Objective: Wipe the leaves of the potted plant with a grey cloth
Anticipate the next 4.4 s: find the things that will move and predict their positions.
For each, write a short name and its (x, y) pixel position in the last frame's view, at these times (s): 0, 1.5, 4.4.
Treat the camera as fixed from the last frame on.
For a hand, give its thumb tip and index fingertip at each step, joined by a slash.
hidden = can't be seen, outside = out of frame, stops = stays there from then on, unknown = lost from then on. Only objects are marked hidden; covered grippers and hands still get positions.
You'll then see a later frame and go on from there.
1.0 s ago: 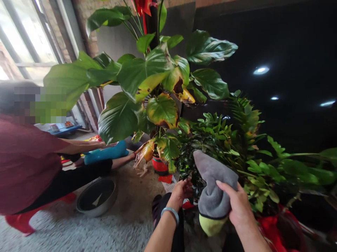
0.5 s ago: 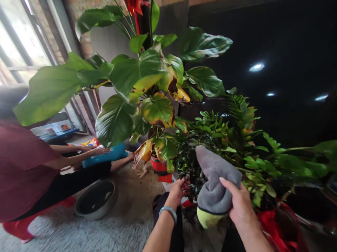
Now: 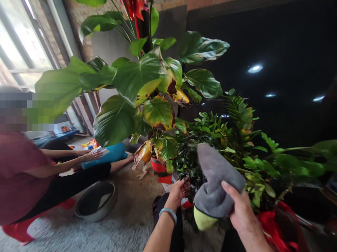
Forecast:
grey cloth with yellow-green underside: (216, 185) (204, 205) (204, 206)
right hand: (220, 181)/(220, 176) (201, 202)/(201, 196) (204, 201)/(204, 197)

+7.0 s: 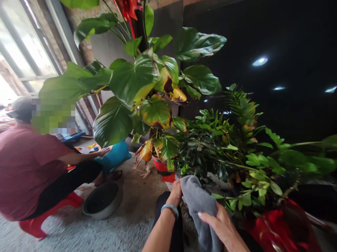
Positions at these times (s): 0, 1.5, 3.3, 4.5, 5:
grey cloth with yellow-green underside: (202, 209) (211, 202) (197, 218) (205, 216) (205, 218)
right hand: (202, 211)/(199, 202) (209, 201)/(209, 197) (199, 221)/(194, 207) (204, 215)/(201, 208) (204, 217)/(201, 210)

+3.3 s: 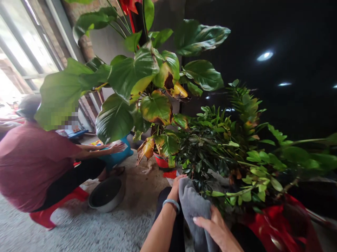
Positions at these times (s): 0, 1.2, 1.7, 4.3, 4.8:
grey cloth with yellow-green underside: (197, 211) (205, 210) (205, 212) (223, 195) (225, 193)
right hand: (199, 214)/(194, 201) (204, 209)/(201, 202) (204, 211)/(201, 204) (219, 195)/(220, 189) (222, 195)/(221, 188)

